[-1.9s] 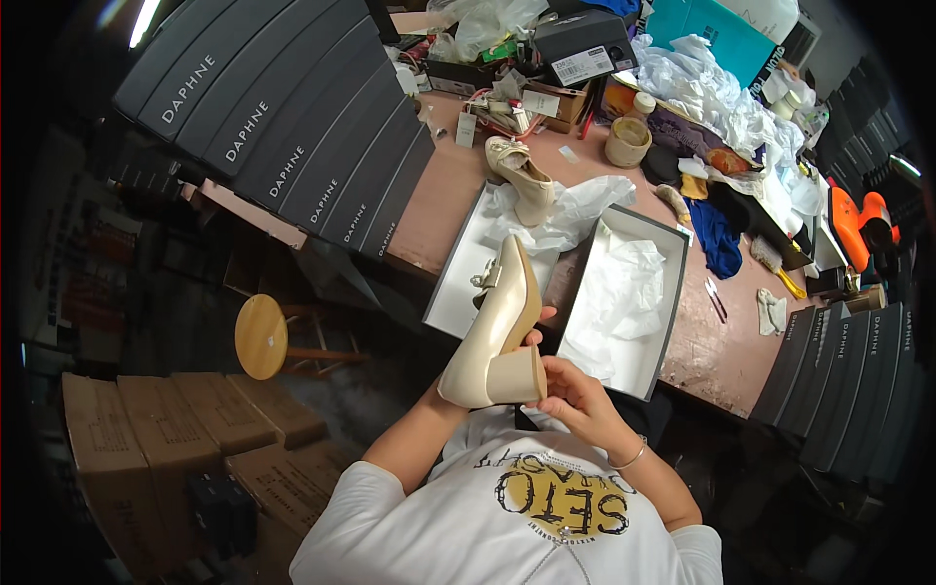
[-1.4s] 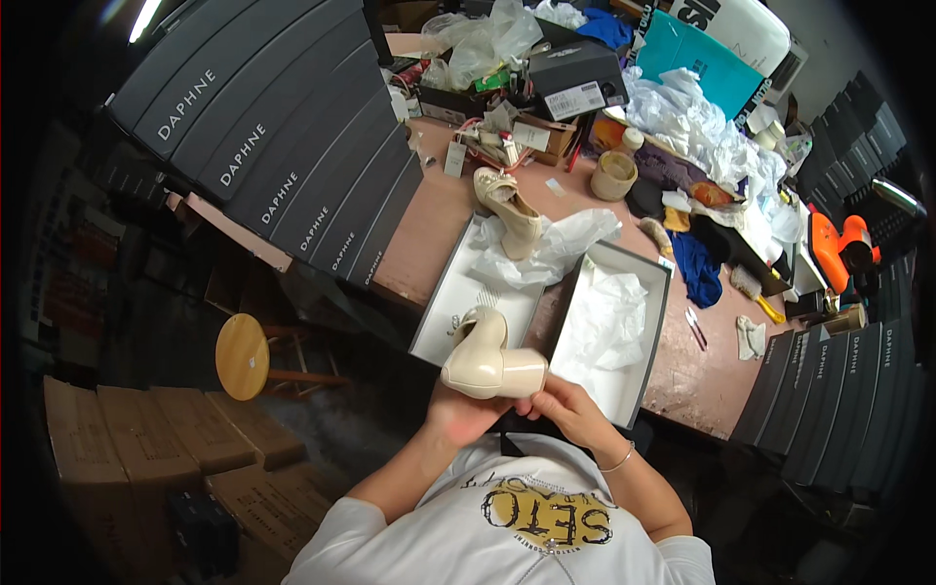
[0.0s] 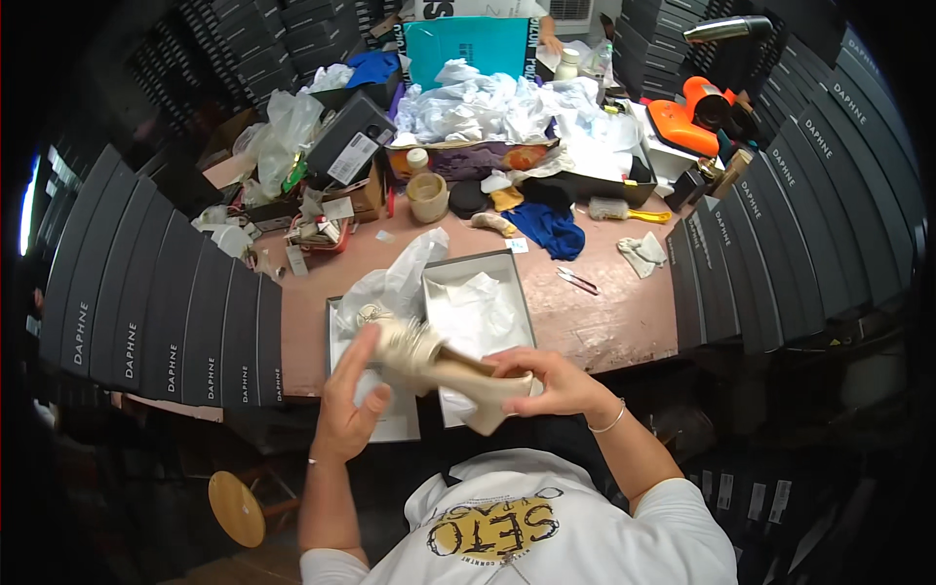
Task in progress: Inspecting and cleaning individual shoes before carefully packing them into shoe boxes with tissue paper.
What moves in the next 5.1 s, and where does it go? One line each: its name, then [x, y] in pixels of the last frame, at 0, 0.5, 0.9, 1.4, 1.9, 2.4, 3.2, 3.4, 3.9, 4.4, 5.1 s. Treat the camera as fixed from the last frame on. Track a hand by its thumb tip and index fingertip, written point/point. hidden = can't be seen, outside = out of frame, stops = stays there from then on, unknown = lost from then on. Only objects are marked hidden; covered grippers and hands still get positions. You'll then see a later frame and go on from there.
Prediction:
cream block-heel loafer: [450, 374] [491, 455] [476, 430] [473, 453] [475, 497] [479, 480] [460, 444] [457, 440] [450, 437] [449, 440] [454, 472]
small off-white cleaning cloth: [642, 253] [642, 253] [629, 249] [549, 405] [485, 448] [527, 452] [423, 151] [420, 156] [529, 167] [422, 163] [455, 463]
small clear bottle with white cap: [418, 164] [418, 164] [418, 164] [418, 164] [418, 164] [418, 164] [418, 164] [422, 164] [481, 159] [433, 180] [422, 164]
left hand: [396, 384]/[372, 331] [506, 443]/[525, 412] [496, 411]/[507, 394] [495, 421]/[504, 410] [512, 458]/[517, 449] [504, 451]/[511, 440] [475, 423]/[483, 408] [469, 419]/[476, 405] [462, 414]/[468, 396] [464, 416]/[461, 396] [467, 426]/[462, 413]
right hand: [510, 409]/[499, 382] [533, 385]/[515, 372] [632, 256]/[634, 241] [557, 390]/[549, 375] [511, 474]/[484, 456] [541, 461]/[521, 448] [433, 154]/[431, 147] [426, 158]/[424, 148] [522, 150]/[535, 145] [426, 164]/[426, 149] [472, 467]/[450, 450]

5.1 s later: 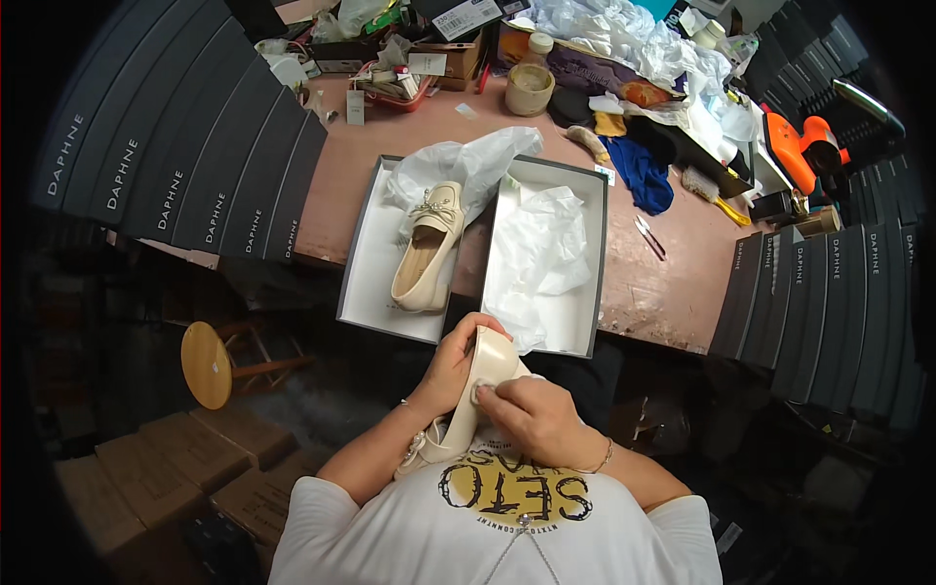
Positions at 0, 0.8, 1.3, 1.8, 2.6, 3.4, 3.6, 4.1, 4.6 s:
cream block-heel loafer: [471, 398] [469, 399] [468, 398] [471, 399] [451, 391] [565, 276] [501, 294] [489, 274] [496, 287]
small off-white cleaning cloth: [481, 390] [469, 398] [466, 400] [466, 392] [547, 310] [566, 341] [579, 314] [546, 375] [542, 363]
left hand: [502, 350]/[500, 333] [505, 356]/[500, 334] [507, 360]/[501, 335] [510, 367]/[507, 339] [480, 364]/[485, 323] [361, 245]/[386, 221] [447, 270]/[498, 267] [471, 265]/[503, 264] [481, 301]/[490, 264]
right hand: [498, 401]/[484, 376] [489, 410]/[474, 392] [492, 410]/[476, 390] [505, 396]/[492, 380] [562, 308]/[555, 302] [576, 362]/[584, 350] [525, 382]/[531, 381] [554, 385]/[554, 374] [565, 365]/[565, 353]

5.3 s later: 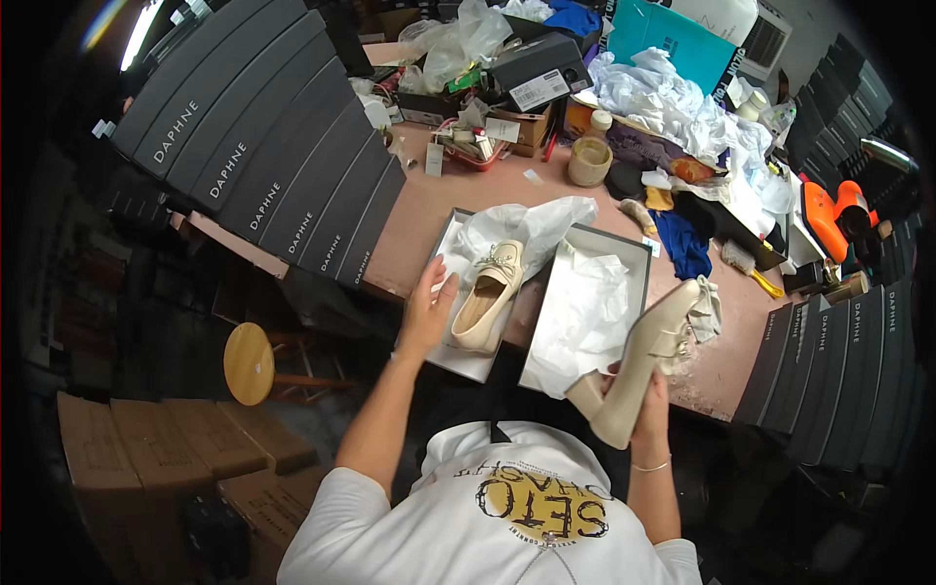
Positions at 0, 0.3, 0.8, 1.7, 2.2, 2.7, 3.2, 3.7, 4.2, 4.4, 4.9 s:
cream block-heel loafer: [488, 297] [484, 296] [530, 351] [600, 312] [594, 334] [654, 343] [681, 337] [660, 349] [584, 362] [549, 370] [499, 346]
cream block-heel loafer: [642, 366] [622, 354] [604, 362] [682, 339] stops
white tissue shoe sleeve: [526, 230] [526, 230] [526, 230] [526, 230] [526, 230] [546, 233] [528, 235] [539, 233] [539, 273] [498, 279] [468, 288]
left hand: [465, 287]/[455, 268] [453, 307]/[477, 303] [480, 351]/[529, 371] [562, 356]/[558, 317] [551, 398]/[552, 358] [601, 180]/[572, 178] [568, 201]/[555, 182] [554, 191]/[556, 188] [516, 290]/[515, 274] [477, 323]/[476, 299] [482, 336]/[499, 315]
right hand: [636, 363]/[622, 356] [630, 368]/[618, 346] [605, 376]/[577, 368] [622, 346]/[640, 306] [608, 348]/[589, 329] [634, 413]/[638, 365] [692, 408]/[653, 346] [681, 428]/[639, 361] [578, 424]/[582, 364] [555, 441]/[555, 386] [519, 410]/[519, 358]

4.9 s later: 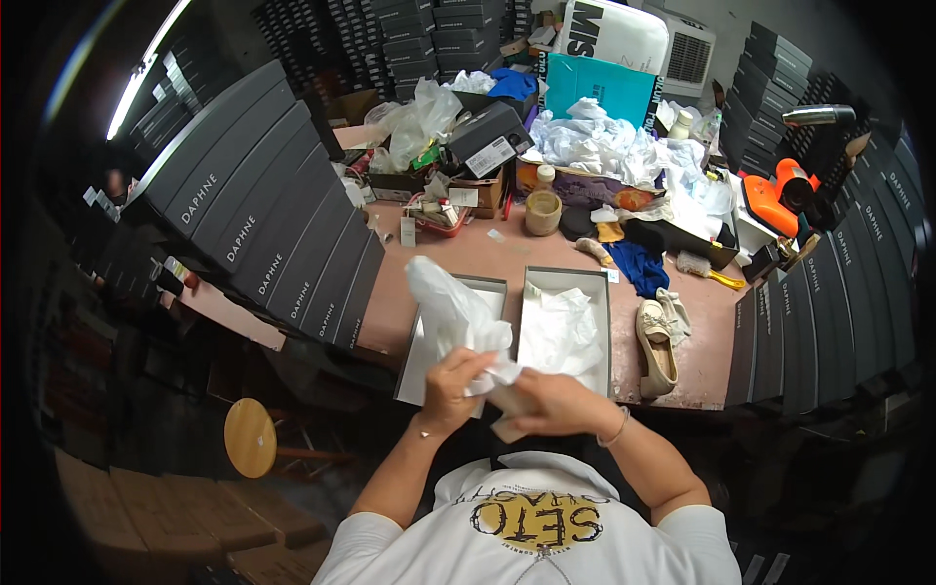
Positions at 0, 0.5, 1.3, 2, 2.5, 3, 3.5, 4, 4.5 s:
cream block-heel loafer: [490, 373] [526, 321] [514, 332] [602, 369] [765, 380] [631, 422] [578, 369] [590, 357] [590, 357]
white tissue shoe sleeve: [458, 322] [506, 315] [512, 350] [592, 372] [758, 377] [625, 419] [580, 363] [601, 347] [601, 347]
white tissue shoe sleeve: [560, 331] [560, 331] [560, 331] [560, 331] [574, 271] [581, 298] [564, 304] [578, 293] [559, 219]
left hand: [474, 369]/[486, 346] [492, 383]/[509, 359] [461, 419]/[455, 383] [562, 404]/[573, 376] [561, 307]/[581, 291] [578, 343]/[587, 337] [564, 355]/[562, 354] [550, 304]/[557, 293] [545, 197]/[561, 178]
right hand: [517, 429]/[510, 386] [529, 360]/[519, 341] [486, 390]/[480, 364] [598, 407]/[573, 392] [753, 420]/[742, 396] [611, 433]/[586, 444] [551, 397]/[566, 367] [607, 350]/[636, 314] [660, 374]/[687, 337]

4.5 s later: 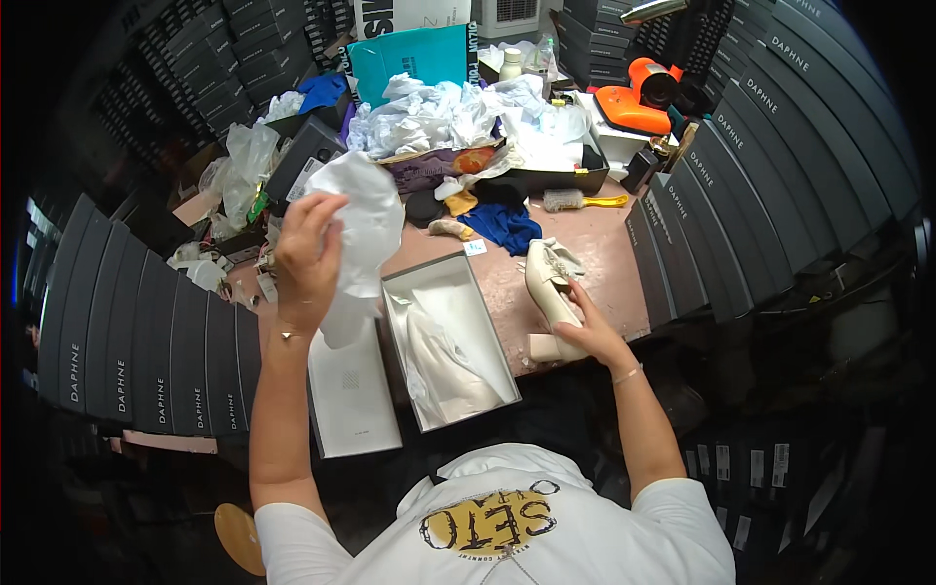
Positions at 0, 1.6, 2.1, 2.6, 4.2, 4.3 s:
cream block-heel loafer: [553, 300] [485, 313] [488, 318] [368, 385] [452, 341] [453, 341]
white tissue shoe sleeve: [355, 241] [472, 324] [474, 332] [374, 379] [444, 336] [444, 337]
left hand: [335, 224]/[341, 196] [486, 412]/[497, 394] [513, 456]/[508, 421] [345, 402]/[311, 352] [467, 379]/[460, 368] [467, 378]/[460, 364]
right hand: [558, 328]/[572, 278] [509, 340]/[482, 324] [483, 352]/[465, 333] [475, 398]/[446, 365] [452, 328]/[437, 304] [454, 326]/[437, 305]

